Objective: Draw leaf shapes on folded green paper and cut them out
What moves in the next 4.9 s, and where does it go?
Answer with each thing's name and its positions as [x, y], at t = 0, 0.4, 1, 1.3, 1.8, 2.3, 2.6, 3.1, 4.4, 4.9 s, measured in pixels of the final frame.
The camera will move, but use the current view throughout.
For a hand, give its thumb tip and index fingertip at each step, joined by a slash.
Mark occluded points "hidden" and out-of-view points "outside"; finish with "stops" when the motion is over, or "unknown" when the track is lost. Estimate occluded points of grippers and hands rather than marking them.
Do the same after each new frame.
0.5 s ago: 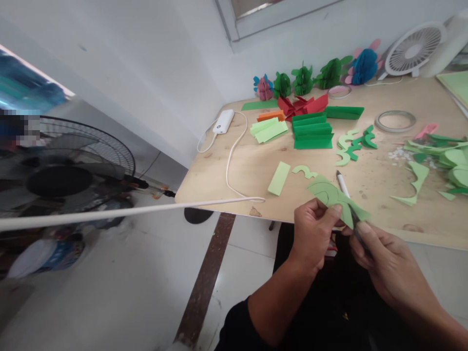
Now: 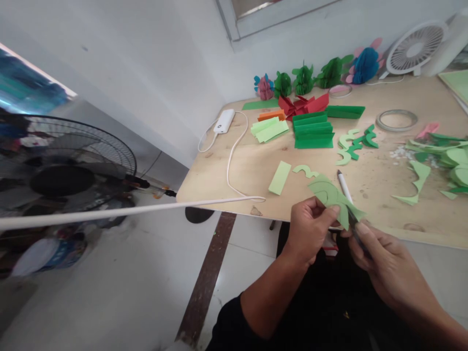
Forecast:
left hand: [349, 206]/[342, 212] [350, 206]/[341, 214] [348, 209]/[342, 216] [346, 210]/[337, 217] [351, 209]/[337, 218] [355, 207]/[340, 213] stops
right hand: [356, 226]/[363, 259] [356, 224]/[364, 258] [355, 226]/[366, 261] [354, 227]/[345, 245] [354, 226]/[344, 247] [353, 226]/[347, 247] [355, 225]/[345, 243] [353, 223]/[342, 243] [355, 224]/[360, 252] [354, 222]/[360, 252]

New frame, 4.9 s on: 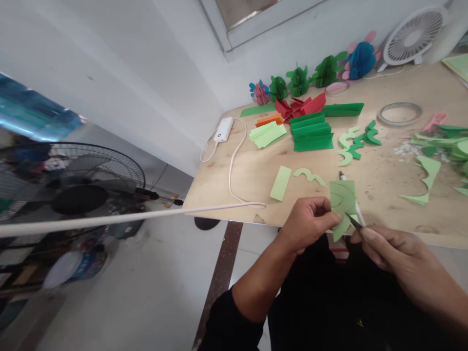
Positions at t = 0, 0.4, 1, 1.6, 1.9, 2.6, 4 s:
folded light green paper with drawn curves: [343, 204] [343, 205] [350, 212] [344, 206] [343, 206] [350, 210] [371, 230]
small black-bladed snips: [358, 226] [361, 227] [373, 239] [368, 231] [374, 230] [410, 213] hidden
left hand: [360, 214]/[344, 221] [355, 217]/[340, 224] [365, 224]/[356, 232] [346, 214]/[345, 223] [328, 205]/[330, 199] [333, 214]/[334, 216] [367, 225]/[373, 232]
right hand: [358, 229]/[368, 260] [361, 231]/[376, 261] [367, 234]/[376, 263] [370, 228]/[376, 260] [376, 229]/[377, 257] [386, 219]/[382, 209] unknown

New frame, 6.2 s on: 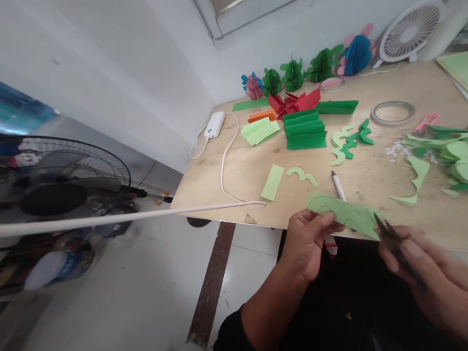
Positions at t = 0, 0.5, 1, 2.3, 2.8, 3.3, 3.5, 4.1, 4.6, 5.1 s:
folded light green paper with drawn curves: [345, 213] [355, 221] [351, 221] [361, 225] stops
small black-bladed snips: [393, 242] [389, 259] [384, 250] [377, 252] [379, 254] [377, 254] [376, 254] [375, 253] [371, 249] [371, 250]
left hand: [340, 213]/[332, 219] [352, 221]/[348, 228] [347, 218]/[341, 223] [365, 223]/[360, 235] [365, 223]/[361, 235] [361, 221]/[359, 231] stops
right hand: [400, 246]/[383, 245] [381, 243]/[377, 263] [380, 250]/[364, 237] [370, 240]/[380, 270] [370, 240]/[378, 268] [369, 239]/[379, 269] [367, 239]/[376, 267] [365, 234]/[377, 267] [366, 237]/[373, 266] [365, 239]/[377, 270]

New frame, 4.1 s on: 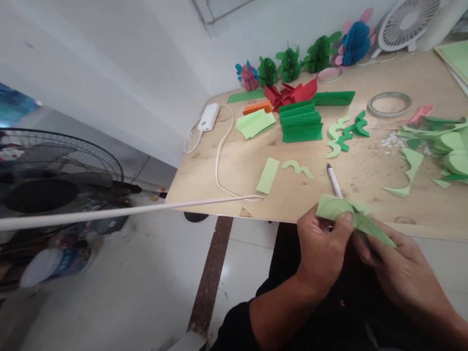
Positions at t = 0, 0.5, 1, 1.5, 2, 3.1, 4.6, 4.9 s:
small black-bladed snips: [367, 243] [363, 239] [363, 240] [363, 240] [364, 240] [361, 239] [358, 218] [357, 218]

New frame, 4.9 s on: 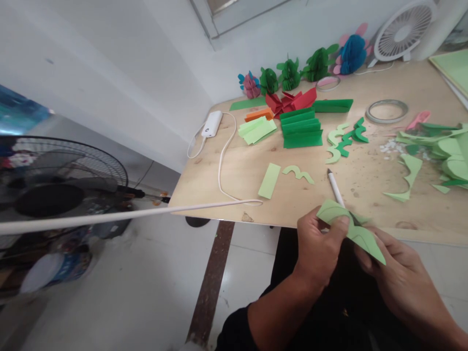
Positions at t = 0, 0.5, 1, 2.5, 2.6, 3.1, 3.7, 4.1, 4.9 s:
folded light green paper with drawn curves: [351, 228] [350, 230] [348, 230] [345, 228] stops
small black-bladed snips: [358, 223] [359, 226] [358, 226] [361, 232] stops
right hand: [358, 233]/[368, 264] [359, 236]/[353, 244] [357, 236]/[347, 240] [361, 231]/[371, 265] stops

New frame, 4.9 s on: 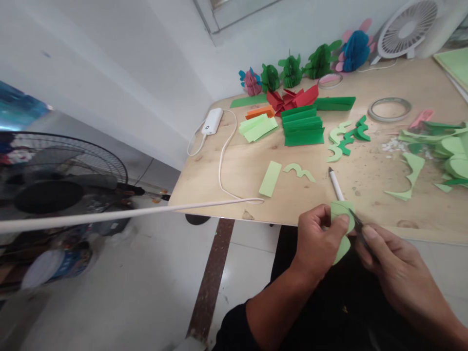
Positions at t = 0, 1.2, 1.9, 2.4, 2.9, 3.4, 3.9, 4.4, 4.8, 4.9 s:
left hand: [353, 215]/[350, 225] [353, 213]/[345, 223] stops

